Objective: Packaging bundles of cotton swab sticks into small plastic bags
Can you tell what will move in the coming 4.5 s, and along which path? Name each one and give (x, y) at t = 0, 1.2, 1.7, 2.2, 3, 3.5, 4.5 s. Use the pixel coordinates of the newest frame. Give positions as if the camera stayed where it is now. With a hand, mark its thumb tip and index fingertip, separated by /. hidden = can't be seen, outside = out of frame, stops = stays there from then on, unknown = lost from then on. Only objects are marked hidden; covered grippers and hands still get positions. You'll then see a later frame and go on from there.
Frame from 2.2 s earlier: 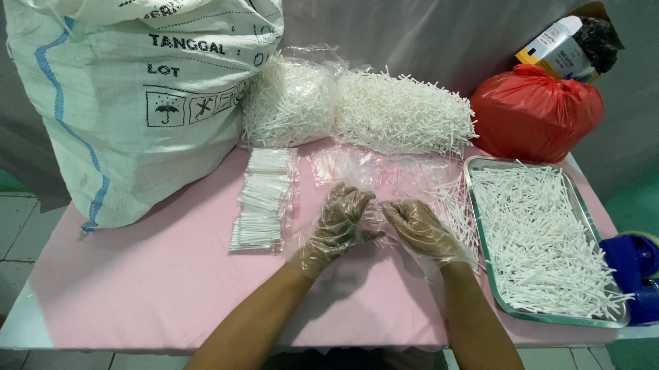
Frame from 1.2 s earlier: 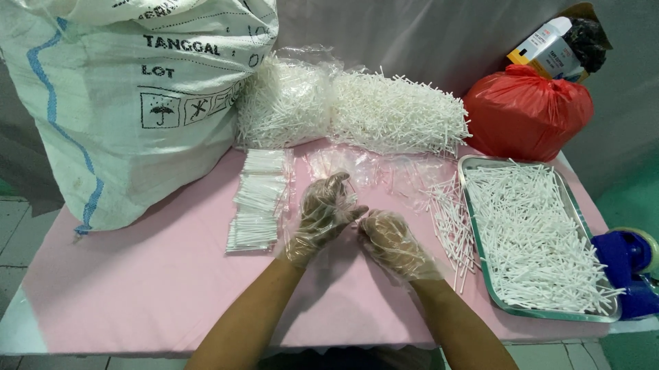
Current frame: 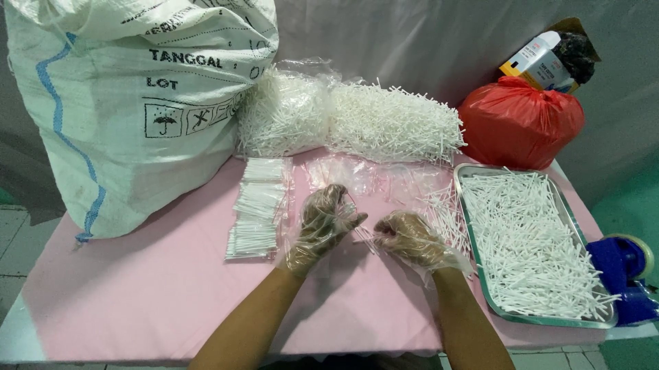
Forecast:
small clear plastic bag: (345, 209) (345, 208) (350, 213) (354, 216) (362, 223) (352, 214) (358, 217)
bunch of white cotton swabs: (369, 237) (360, 236) (380, 207) (372, 213) (365, 217) (354, 213) (360, 216)
left hand: (360, 220)/(350, 194) (362, 219)/(346, 193) (369, 218)/(351, 191) (373, 221)/(354, 195) (387, 224)/(364, 198) (372, 225)/(354, 201) (375, 227)/(360, 202)
right hand: (373, 241)/(371, 230) (371, 246)/(375, 252) (388, 211)/(381, 210) (384, 217)/(379, 214) (369, 210)/(368, 191) (370, 241)/(373, 241) (382, 210)/(381, 214)

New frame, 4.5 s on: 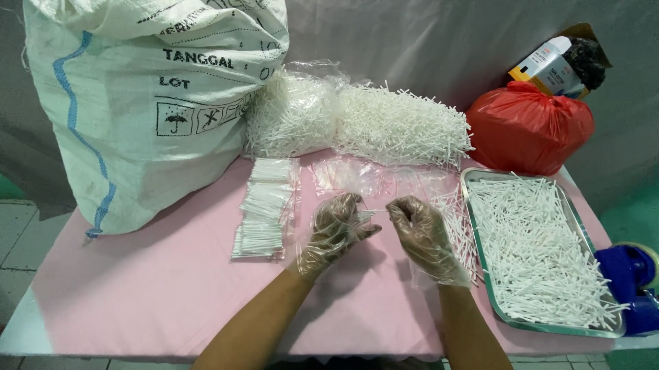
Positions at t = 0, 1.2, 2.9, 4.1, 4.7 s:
left hand: (378, 228)/(364, 203) (352, 221)/(352, 211) (378, 214)/(371, 196) stops
right hand: (385, 210)/(384, 214) (412, 255)/(390, 219) (376, 230)/(377, 225) (379, 216)/(387, 186) (381, 215)/(382, 210)

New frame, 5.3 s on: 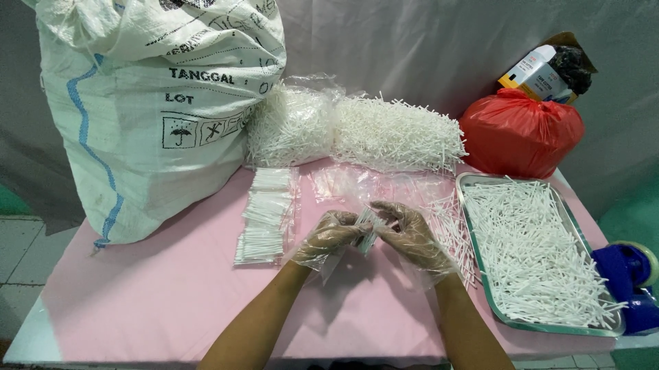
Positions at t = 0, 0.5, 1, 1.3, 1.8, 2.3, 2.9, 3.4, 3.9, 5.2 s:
bunch of white cotton swabs: (368, 229) (366, 242) (361, 237) (362, 233) (362, 231) (369, 225) (373, 225) (373, 231) (370, 235) (364, 222)
left hand: (377, 216)/(370, 205) (377, 217)/(370, 207) (376, 219)/(368, 209) (377, 219)/(370, 210) (378, 219)/(370, 211) (382, 219)/(372, 207) (375, 220)/(369, 209) (373, 221)/(370, 212) (372, 221)/(370, 214) (367, 225)/(368, 225)
right hand: (371, 225)/(370, 199) (374, 230)/(370, 212) (370, 228)/(366, 215) (375, 224)/(371, 212) (375, 228)/(375, 223) (374, 222)/(380, 212) (379, 219)/(389, 190) (374, 226)/(377, 202) (372, 231)/(371, 206) (381, 218)/(386, 196)

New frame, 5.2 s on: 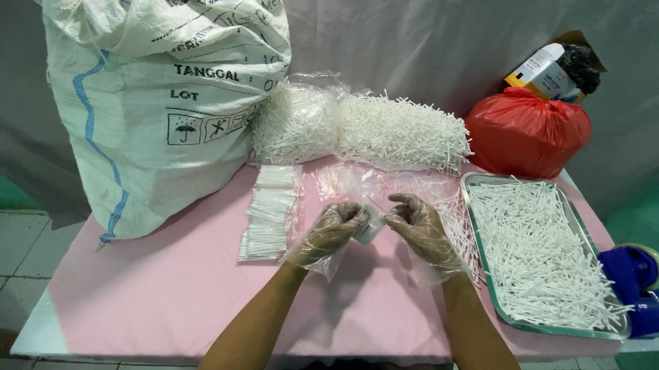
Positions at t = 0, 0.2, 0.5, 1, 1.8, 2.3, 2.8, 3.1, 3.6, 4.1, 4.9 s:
small clear plastic bag: (369, 222) (362, 228) (326, 211) (280, 192) (276, 188) stops
bunch of white cotton swabs: (369, 222) (362, 228) (326, 211) (280, 192) (276, 188) stops
small bunch of white cotton swabs: hidden hidden hidden hidden hidden hidden (477, 227) (454, 219) (380, 223) (384, 218) (389, 231)
left hand: (371, 224)/(372, 224) (365, 222)/(366, 219) (321, 198)/(321, 184) (267, 186)/(259, 174) (392, 248)/(389, 244) (345, 253)/(372, 239) (369, 254)/(381, 239) (407, 250)/(409, 240) (375, 222)/(379, 220) (387, 218)/(389, 220) (385, 225)/(386, 227)
right hand: (385, 218)/(391, 196) (375, 219)/(377, 215) (354, 214)/(354, 217) (300, 197)/(302, 201) (457, 236)/(464, 243) (449, 233)/(453, 241) (466, 226)/(466, 234) (446, 227)/(444, 237) (394, 244)/(386, 236) (389, 235)/(387, 248) (407, 220)/(405, 221)

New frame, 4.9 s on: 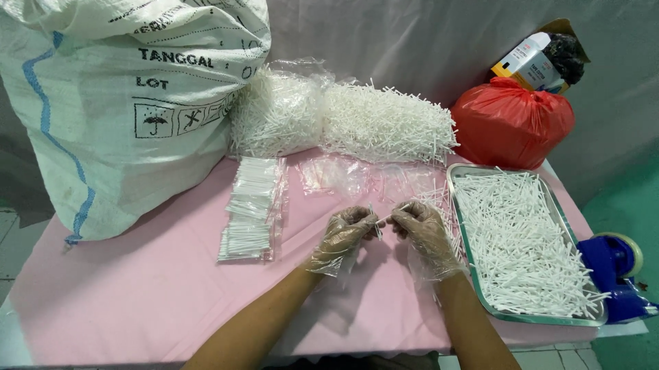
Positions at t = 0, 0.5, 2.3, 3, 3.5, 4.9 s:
left hand: (372, 218)/(373, 220) (341, 231)/(356, 217) (383, 224)/(381, 222) (381, 219)/(381, 217) (379, 216)/(378, 214) (379, 230)/(379, 233)
right hand: (394, 213)/(393, 214) (380, 216)/(380, 216) (432, 220)/(433, 226) (417, 207)/(416, 208) (407, 215)/(407, 210) (396, 226)/(393, 207)

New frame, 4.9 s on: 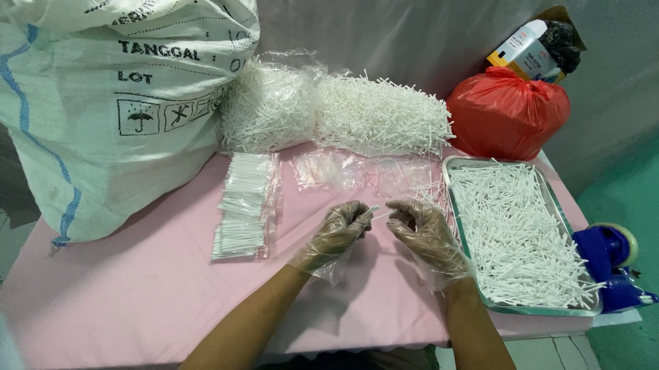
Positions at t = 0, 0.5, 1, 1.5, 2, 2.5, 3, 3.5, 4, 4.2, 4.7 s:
small bunch of white cotton swabs: (369, 214) (373, 209) (369, 213) (345, 219) (349, 232) (350, 227) (348, 229) (352, 233) stops
left hand: (372, 225)/(373, 228) (372, 222)/(372, 221) (372, 216)/(370, 209) (357, 218)/(346, 221) (343, 226)/(337, 220) (353, 221)/(340, 215) (345, 223)/(338, 224) (350, 217)/(347, 217) (353, 217)/(349, 217) (345, 222)/(346, 219) (352, 220)/(349, 218)
right hand: (389, 222)/(386, 202) (397, 213)/(390, 204) (384, 234)/(380, 239) (365, 236)/(365, 240) (361, 231)/(357, 231) (360, 229)/(354, 226) (360, 234)/(356, 227) (410, 220)/(407, 222) (427, 233)/(424, 232) (428, 230)/(425, 228) (435, 229)/(433, 224)

